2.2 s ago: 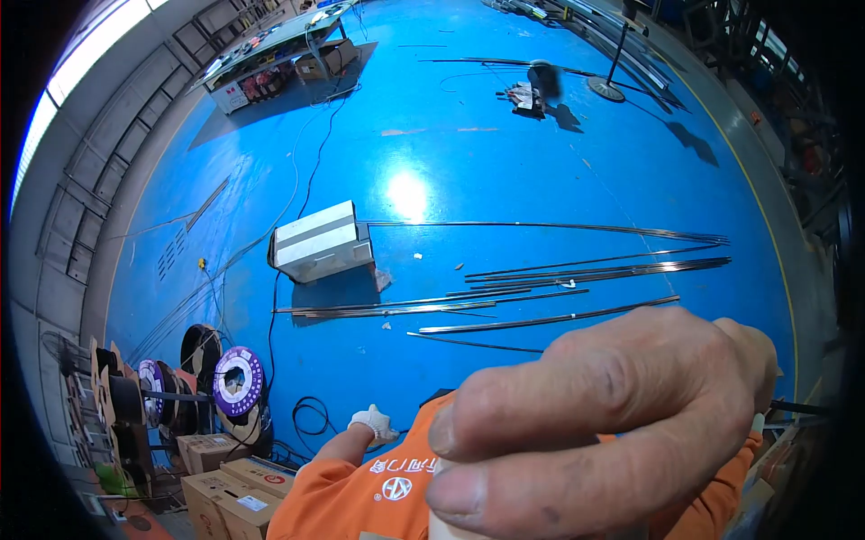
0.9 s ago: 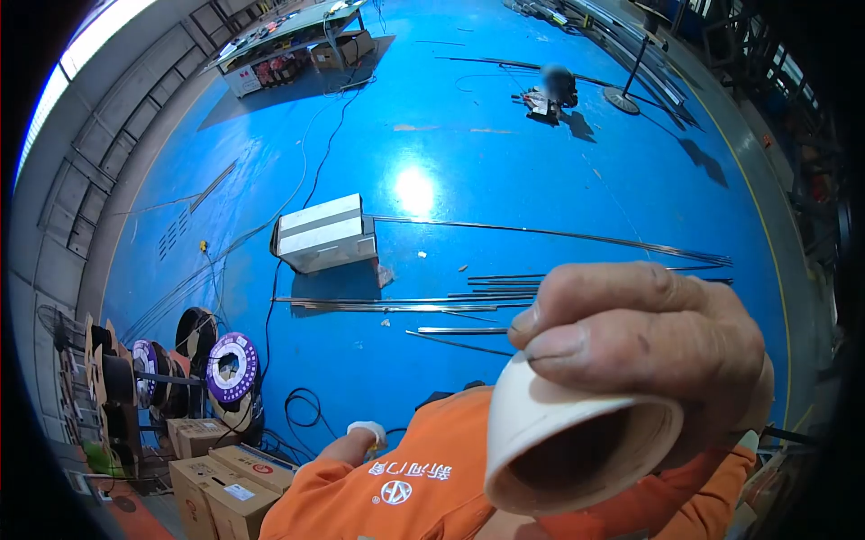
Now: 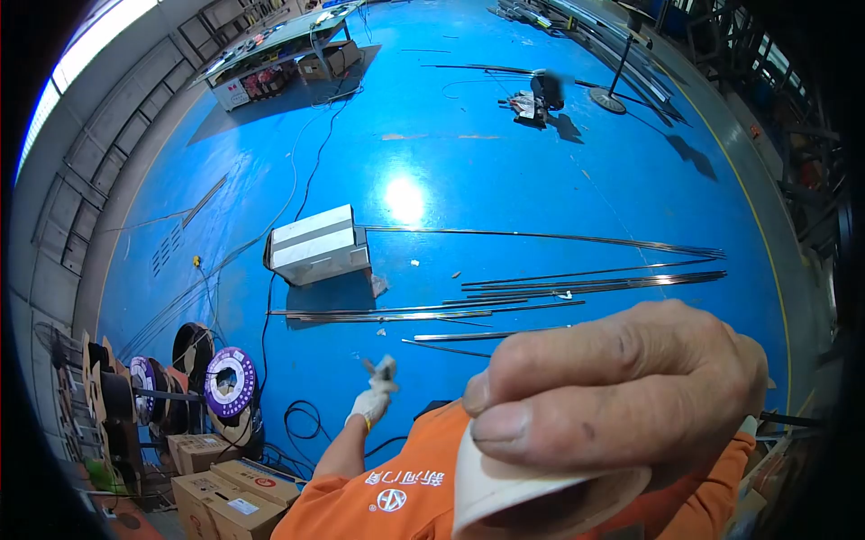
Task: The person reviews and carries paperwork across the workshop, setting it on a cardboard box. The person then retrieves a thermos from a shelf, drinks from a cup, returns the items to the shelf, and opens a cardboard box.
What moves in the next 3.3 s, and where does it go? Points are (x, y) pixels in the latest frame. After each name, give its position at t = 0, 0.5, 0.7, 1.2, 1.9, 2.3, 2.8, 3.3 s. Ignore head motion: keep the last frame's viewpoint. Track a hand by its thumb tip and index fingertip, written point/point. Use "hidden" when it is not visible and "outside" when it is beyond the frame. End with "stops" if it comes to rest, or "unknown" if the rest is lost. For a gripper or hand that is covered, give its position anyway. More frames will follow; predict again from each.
cream thermos cup: (541, 489) (495, 530) outside (503, 534) (532, 524) (555, 505) (561, 469) (532, 504)
right hand: (657, 479)/(704, 421) (592, 505)/(648, 440) (615, 502)/(674, 438) (665, 466)/(720, 396) (709, 434)/(753, 372) (460, 511)/(385, 423) (519, 486)/(494, 427) (504, 513)/(451, 479)

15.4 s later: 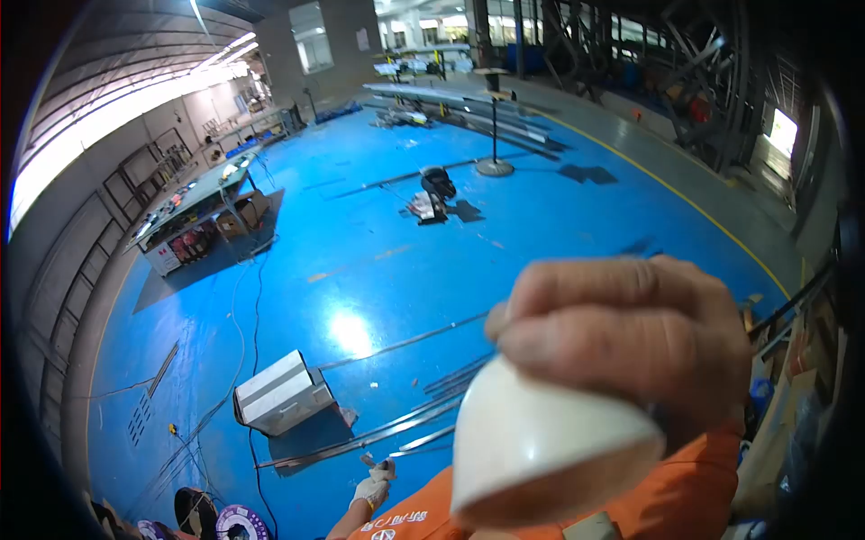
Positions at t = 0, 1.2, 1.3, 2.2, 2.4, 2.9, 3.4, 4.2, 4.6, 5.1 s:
cream thermos cup: hidden (745, 426) (740, 457) outside outside stops
loose work glove bunched with a small hand tool: (381, 470) (610, 349) (634, 357) (715, 395) (715, 415) outside hidden hidden hidden hidden
left hand: (383, 475)/(388, 482) (603, 360)/(604, 364) (626, 364)/(627, 368) (715, 394)/(713, 401) (713, 412)/(708, 417) (696, 532)/(687, 537) unknown

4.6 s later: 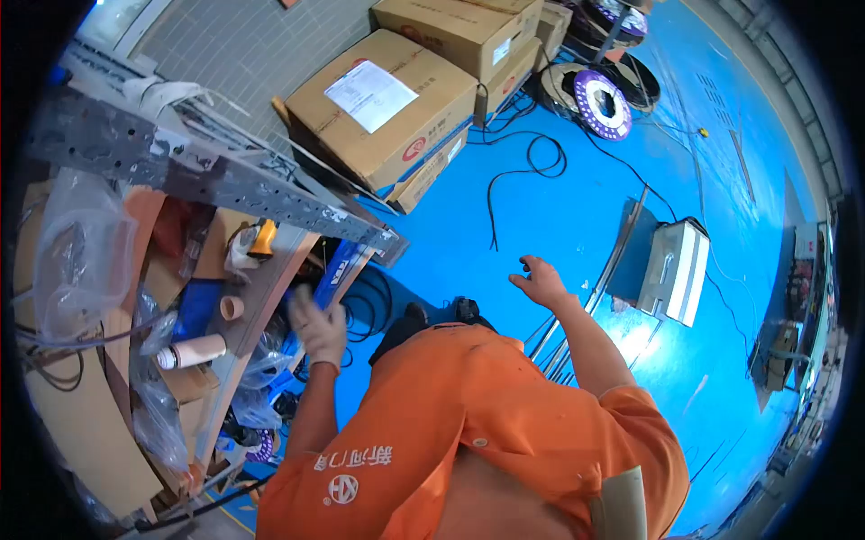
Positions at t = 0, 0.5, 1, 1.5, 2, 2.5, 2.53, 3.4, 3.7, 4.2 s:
left hand: (330, 304)/(299, 291) (373, 298)/(367, 303) (422, 205)/(418, 210) (462, 157)/(453, 162) (531, 134)/(519, 140) (621, 112)/(611, 113) (624, 111)/(614, 112) (642, 130)/(631, 128) (654, 147)/(646, 145) (696, 214)/(691, 211)
right hand: (513, 278)/(522, 263) (539, 273)/(547, 259) (554, 195)/(561, 185) unknown

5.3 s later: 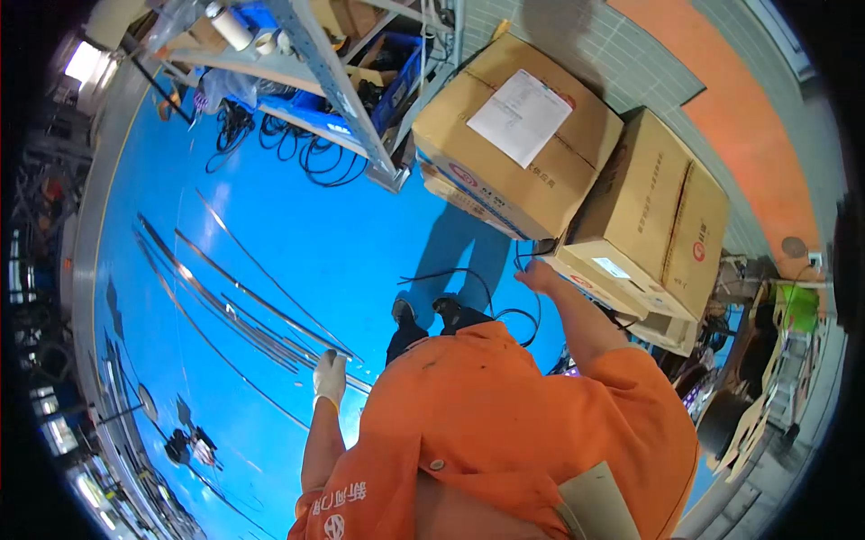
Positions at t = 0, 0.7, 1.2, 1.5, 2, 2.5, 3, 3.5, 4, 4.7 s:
left hand: (339, 358)/(335, 354) (315, 334)/(316, 332) (317, 349)/(317, 345) (318, 351)/(318, 348) (321, 352)/(321, 350) (317, 353)/(320, 343) (320, 346)/(320, 343) (317, 313)/(326, 313) (397, 279)/(392, 276) (439, 269)/(433, 254)

